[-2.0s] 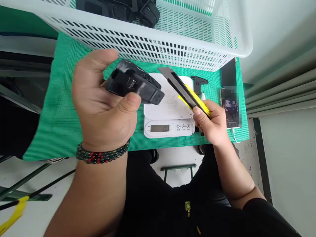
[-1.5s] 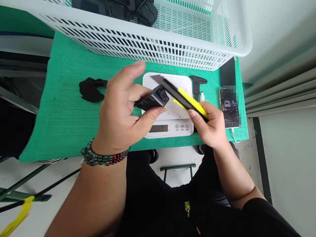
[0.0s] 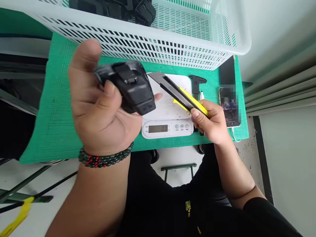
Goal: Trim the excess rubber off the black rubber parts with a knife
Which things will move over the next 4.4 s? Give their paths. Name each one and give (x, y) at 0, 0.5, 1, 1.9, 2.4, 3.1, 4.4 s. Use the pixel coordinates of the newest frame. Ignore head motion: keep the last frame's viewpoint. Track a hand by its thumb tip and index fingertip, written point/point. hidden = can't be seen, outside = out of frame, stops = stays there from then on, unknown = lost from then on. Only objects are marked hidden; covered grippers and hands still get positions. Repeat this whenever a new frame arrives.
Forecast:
black rubber part: (129, 86) (164, 94) (162, 94) (146, 94) (149, 94) (138, 92) (152, 102)
yellow and black utility knife: (180, 95) (180, 97) (192, 88) (191, 89) (187, 89) (189, 89) (175, 101)
left hand: (115, 107)/(90, 43) (166, 113)/(132, 62) (160, 111)/(129, 67) (120, 107)/(59, 61) (122, 109)/(71, 71) (113, 116)/(68, 66) (154, 119)/(127, 79)
right hand: (188, 110)/(197, 119) (190, 113)/(194, 119) (196, 102)/(203, 114) (195, 99)/(203, 113) (192, 102)/(199, 115) (192, 99)/(199, 112) (186, 112)/(190, 119)

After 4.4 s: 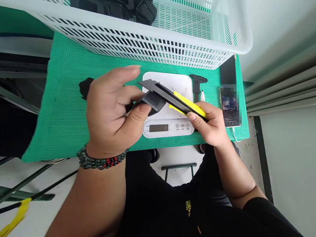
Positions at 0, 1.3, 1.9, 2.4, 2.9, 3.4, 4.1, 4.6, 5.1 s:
black rubber part: (152, 101) (140, 97) (151, 82) (161, 89) (155, 96) (139, 97) (153, 97) (153, 102) (125, 87)
yellow and black utility knife: (175, 100) (177, 93) (176, 93) (172, 104) (192, 88) (181, 91) (172, 103) (182, 95) (180, 90)
left hand: (155, 118)/(128, 78) (130, 126)/(81, 70) (161, 134)/(104, 52) (167, 121)/(132, 68) (144, 138)/(100, 73) (105, 93)/(96, 61) (159, 115)/(122, 69) (155, 126)/(114, 75) (117, 114)/(88, 47)
right hand: (186, 111)/(190, 118) (189, 109)/(194, 118) (188, 112)/(190, 116) (184, 116)/(187, 119) (196, 99)/(203, 110) (191, 109)/(193, 115) (183, 115)/(187, 119) (188, 104)/(198, 114) (188, 109)/(191, 114)

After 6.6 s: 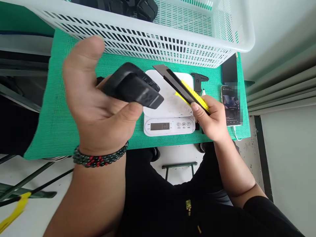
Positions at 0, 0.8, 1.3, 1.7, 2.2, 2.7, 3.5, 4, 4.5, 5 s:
black rubber part: (133, 86) (148, 99) (140, 90) (141, 89) (148, 93) (150, 87) (155, 95) (131, 87) (155, 101) (146, 98)
yellow and black utility knife: (182, 89) (186, 91) (182, 90) (176, 94) (177, 93) (182, 87) (192, 87) (180, 92) (177, 97) (172, 102)
left hand: (110, 109)/(61, 50) (143, 114)/(96, 68) (130, 121)/(93, 54) (134, 108)/(117, 56) (143, 120)/(119, 63) (156, 127)/(128, 60) (170, 129)/(111, 66) (138, 113)/(80, 52) (172, 113)/(141, 65) (166, 113)/(124, 57)
right hand: (190, 103)/(196, 115) (190, 100)/(201, 113) (188, 103)/(197, 115) (186, 107)/(193, 116) (183, 108)/(192, 115) (189, 101)/(197, 114) (193, 96)/(204, 110) (187, 106)/(194, 116) (185, 108)/(192, 116) (182, 113)/(190, 120)

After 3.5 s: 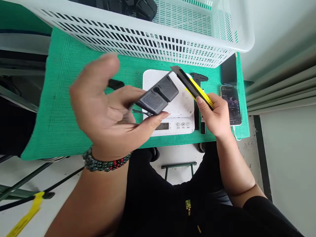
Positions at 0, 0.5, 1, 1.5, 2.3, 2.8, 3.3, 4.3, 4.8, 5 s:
black rubber part: (157, 95) (132, 87) (156, 101) (147, 98) (138, 92) (133, 88) (145, 85) (163, 91) (161, 98) (158, 97)
yellow and black utility knife: (193, 87) (181, 92) (178, 97) (173, 102) (184, 94) (181, 93) (183, 92) (174, 108) (191, 90) (191, 90)
left hand: (171, 129)/(115, 66) (139, 113)/(80, 52) (172, 114)/(143, 66) (167, 113)/(127, 57) unknown
right hand: (194, 97)/(204, 110) (189, 106)/(195, 116) (186, 108)/(192, 116) (183, 113)/(190, 120) (187, 102)/(200, 114) (188, 104)/(197, 116) (191, 106)/(197, 116) (184, 118)/(192, 123) (194, 102)/(203, 112) (195, 100)/(203, 112)

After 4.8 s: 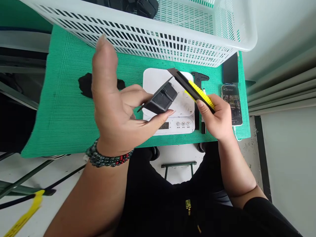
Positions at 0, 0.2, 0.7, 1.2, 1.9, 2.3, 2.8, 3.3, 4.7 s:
black rubber part: (160, 97) (158, 96) (150, 91) (155, 89) (157, 91) (157, 91) (156, 95) (139, 93) (156, 97)
yellow and black utility knife: (192, 89) (191, 89) (173, 98) (169, 107) (171, 106) (171, 105) (185, 93) (187, 92) (187, 90)
right hand: (195, 101)/(203, 111) (195, 100)/(203, 111) (185, 112)/(190, 118) (180, 117)/(189, 123) (182, 116)/(191, 123) (183, 114)/(191, 122) (192, 104)/(200, 116) (191, 101)/(201, 113) (194, 101)/(202, 113)

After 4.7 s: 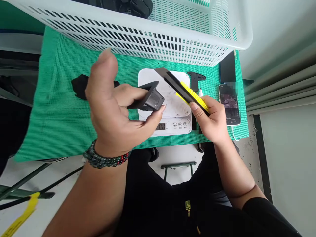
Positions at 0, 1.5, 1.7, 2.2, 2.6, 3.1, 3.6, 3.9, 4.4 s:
black rubber part: (149, 98) (144, 96) (147, 98) (141, 95) (148, 98) (144, 98) (146, 97) (145, 98) (147, 99)
yellow and black utility knife: (183, 90) (181, 93) (176, 96) (179, 93) (180, 94) (173, 100) (181, 93) (176, 97) (178, 94)
left hand: (164, 119)/(107, 65) (160, 117)/(91, 55) (161, 120)/(87, 61) (157, 120)/(65, 55) (154, 115)/(85, 59) (157, 117)/(82, 63) (154, 118)/(77, 60) (163, 120)/(97, 58) (162, 119)/(99, 70)
right hand: (190, 102)/(199, 114) (189, 106)/(196, 115) (186, 109)/(193, 116) (190, 106)/(196, 116) (186, 105)/(197, 115) (184, 112)/(190, 118) (186, 104)/(198, 115) (185, 109)/(191, 117) (185, 106)/(193, 115)

